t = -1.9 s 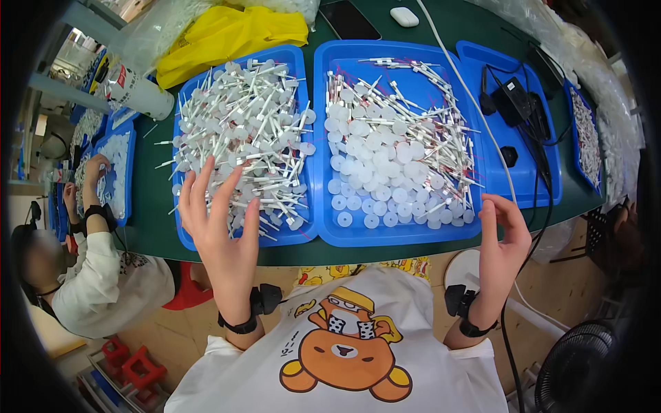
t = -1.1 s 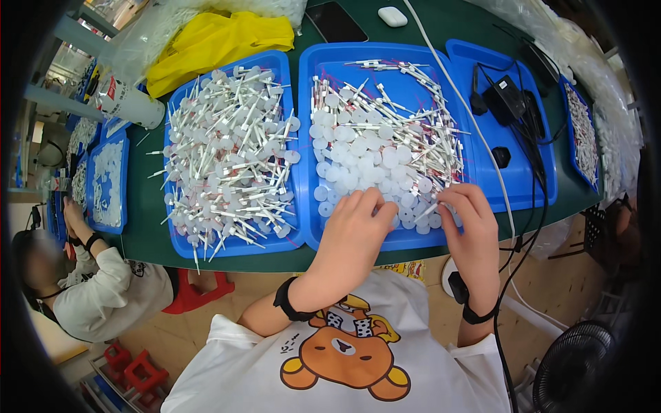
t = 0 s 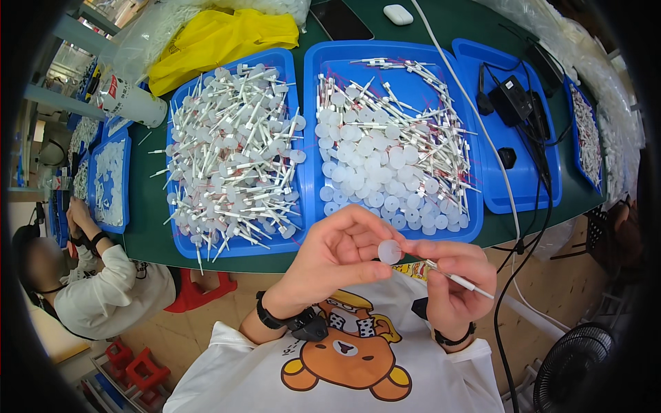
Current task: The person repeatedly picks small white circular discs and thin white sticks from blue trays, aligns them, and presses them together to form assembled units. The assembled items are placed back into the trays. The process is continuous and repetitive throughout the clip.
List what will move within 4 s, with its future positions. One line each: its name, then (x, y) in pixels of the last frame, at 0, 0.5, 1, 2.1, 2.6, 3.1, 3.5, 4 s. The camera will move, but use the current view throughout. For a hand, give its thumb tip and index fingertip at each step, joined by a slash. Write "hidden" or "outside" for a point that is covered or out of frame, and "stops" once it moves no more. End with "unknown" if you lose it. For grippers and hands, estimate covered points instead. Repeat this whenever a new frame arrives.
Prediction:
translucent white disc: (389, 252) (393, 253) (384, 253) (386, 254) (392, 265) (382, 276) (289, 228) hidden
thin white stick with red wires: (461, 280) (456, 278) (451, 280) (443, 283) (409, 271) (416, 274) (315, 220) hidden
left hand: (387, 277)/(382, 233) (388, 278)/(386, 235) (371, 275)/(385, 240) (381, 275)/(389, 240) (386, 285)/(397, 251) (378, 289)/(376, 269) (301, 238)/(283, 218) (332, 224)/(338, 205)
right hand: (419, 273)/(436, 260) (412, 274)/(429, 262) (413, 280)/(422, 268) (413, 286)/(425, 269) (406, 276)/(416, 264) (387, 274)/(386, 275) (397, 236)/(386, 221) (482, 210)/(481, 203)

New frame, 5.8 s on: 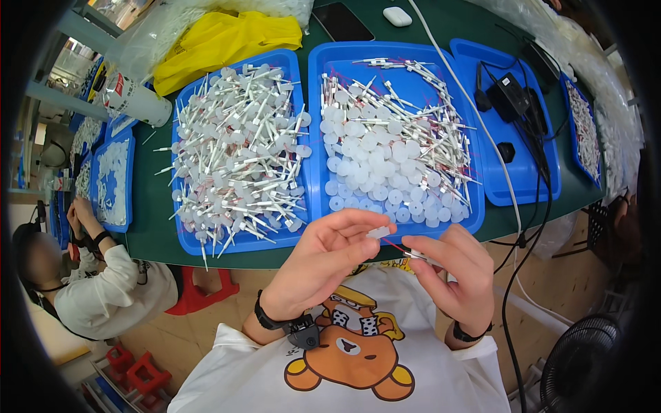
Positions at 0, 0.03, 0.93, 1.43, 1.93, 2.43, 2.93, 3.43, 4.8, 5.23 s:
translucent white disc: (378, 232) (378, 233) (386, 246) (381, 271) (372, 267) (367, 267) (352, 264) hidden hidden hidden
thin white stick with red wires: (422, 258) (422, 257) (415, 254) (398, 268) (405, 273) (390, 268) (371, 267) hidden hidden hidden
thin white stick with red wires: hidden hidden hidden hidden hidden hidden hidden hidden (464, 206) (426, 247)
left hand: (371, 246)/(380, 220) (371, 246)/(380, 221) (385, 268)/(386, 224) (378, 290)/(385, 259) (367, 293)/(373, 263) (364, 285)/(371, 256) (349, 278)/(348, 250) (211, 161)/(194, 142) (382, 213)/(390, 191) (376, 237)/(388, 206)
right hand: (410, 265)/(411, 239) (410, 264)/(411, 239) (399, 262)/(409, 238) (392, 276)/(393, 267) (382, 271)/(370, 282) (403, 258)/(389, 254) (379, 273)/(379, 256) (394, 256)/(393, 231) (465, 218)/(470, 210) (431, 257)/(433, 242)

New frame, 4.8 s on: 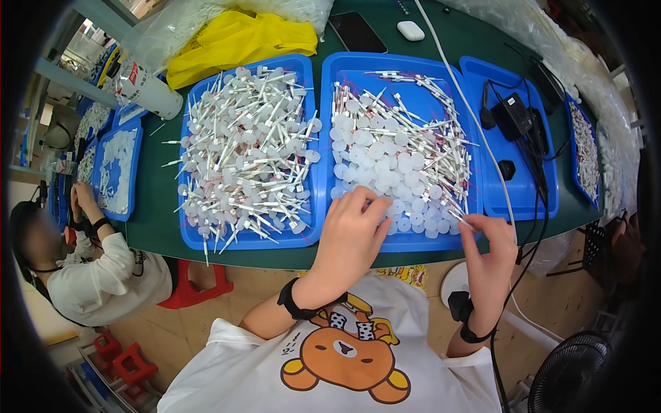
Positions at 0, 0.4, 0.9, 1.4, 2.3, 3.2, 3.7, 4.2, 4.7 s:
translucent white disc: hidden (386, 232) (374, 240) hidden hidden (354, 214) (365, 237) (374, 244) (372, 253)
thin white stick with red wires: (462, 220) (423, 256) (435, 264) (413, 266) (420, 273) (421, 254) (418, 273) (417, 274) (422, 269)
left hand: (382, 222)/(392, 201) (377, 244)/(390, 215) (375, 268)/(400, 234) (396, 255)/(405, 241) (386, 254)/(391, 248) (358, 208)/(374, 181) (368, 248)/(364, 224) (371, 262)/(372, 229) (368, 277)/(377, 241)
right hand: (462, 231)/(467, 224) (428, 266)/(431, 252) (427, 272)/(434, 254) (409, 274)/(414, 259) (422, 279)/(419, 264) (424, 260)/(420, 250) (421, 278)/(417, 266) (420, 280)/(417, 268) (425, 276)/(422, 267)

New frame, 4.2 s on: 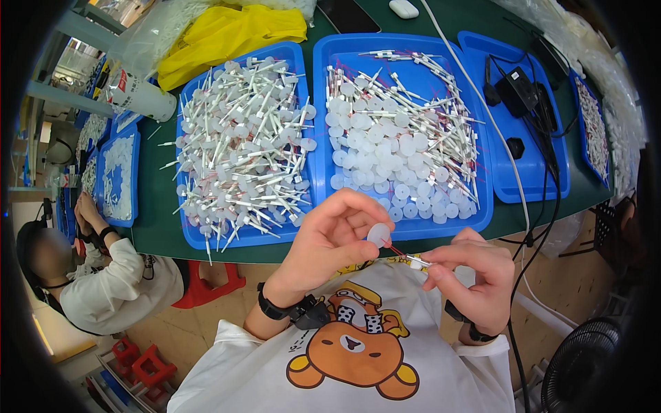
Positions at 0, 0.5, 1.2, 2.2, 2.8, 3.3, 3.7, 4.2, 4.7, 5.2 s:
translucent white disc: (378, 234) (376, 244) (394, 245) (390, 290) (213, 177) hidden hidden hidden hidden hidden
thin white stick with red wires: (426, 264) (431, 259) (425, 247) (401, 290) (227, 168) hidden hidden hidden hidden hidden
translucent white disc: hidden hidden hidden hidden hidden hidden (383, 203) (384, 204) (377, 216) (367, 207)
left hand: (374, 255)/(375, 218) (373, 269)/(381, 231) (390, 268)/(399, 231) (380, 302)/(388, 284) (224, 189)/(209, 172) (337, 212)/(338, 193) (379, 214)/(381, 194) (379, 216)/(382, 204) (376, 232)/(373, 208) (363, 222)/(370, 194)
right hand: (429, 270)/(425, 259) (434, 266)/(431, 256) (432, 258)/(435, 245) (406, 289)/(397, 295) (429, 232)/(427, 214) (488, 206)/(486, 198) (460, 190)/(460, 182) (461, 193)/(460, 184) (464, 199)/(463, 188) (477, 198)/(481, 185)

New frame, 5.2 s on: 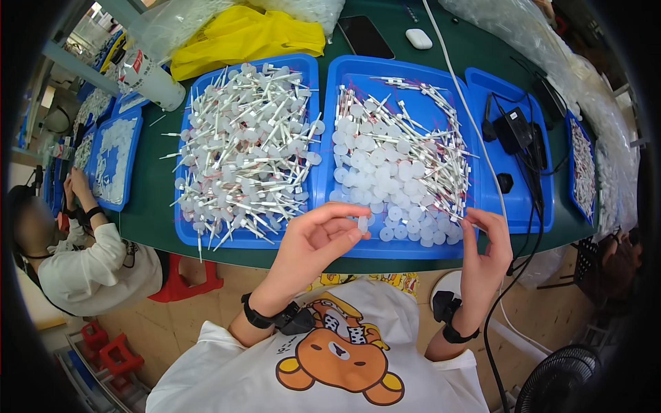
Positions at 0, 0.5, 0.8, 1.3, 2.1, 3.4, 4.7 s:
translucent white disc: (362, 224) (361, 227) (356, 228) (364, 238) (368, 241) (384, 275) hidden
thin white stick with red wires: (462, 218) (431, 246) (424, 249) (415, 251) (411, 257) (398, 275) hidden
left hand: (358, 238)/(366, 213) (358, 239)/(358, 222) (357, 238)/(352, 220) (355, 246)/(370, 223) (361, 252)/(377, 227) (375, 283)/(388, 265) (350, 237)/(359, 221)
right hand: (465, 225)/(469, 214) (429, 252)/(439, 238) (422, 255)/(431, 244) (414, 258)/(423, 249) (412, 264)/(419, 254) (395, 281)/(402, 270) (461, 232)/(464, 224)

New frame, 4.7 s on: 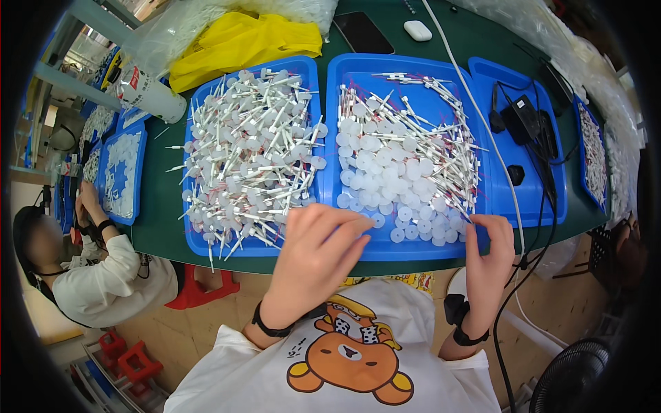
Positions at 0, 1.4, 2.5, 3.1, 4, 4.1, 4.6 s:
translucent white disc: hidden (394, 231) (392, 253) (395, 251) (398, 264) (395, 269) (386, 273)
thin white stick with red wires: hidden (464, 218) (450, 303) (438, 311) (412, 269) (409, 270) hidden
left hand: (359, 241)/(367, 225) (388, 243)/(395, 220) (380, 257)/(391, 237) (387, 259)/(398, 237) (394, 281)/(397, 252) (391, 283)/(393, 256) (382, 285)/(382, 262)
right hand: (472, 228)/(475, 220) (462, 228)/(470, 210) (414, 290)/(423, 275) (404, 300)/(409, 284) (408, 278)/(416, 262) (407, 277)/(412, 263) (392, 273)/(385, 261)

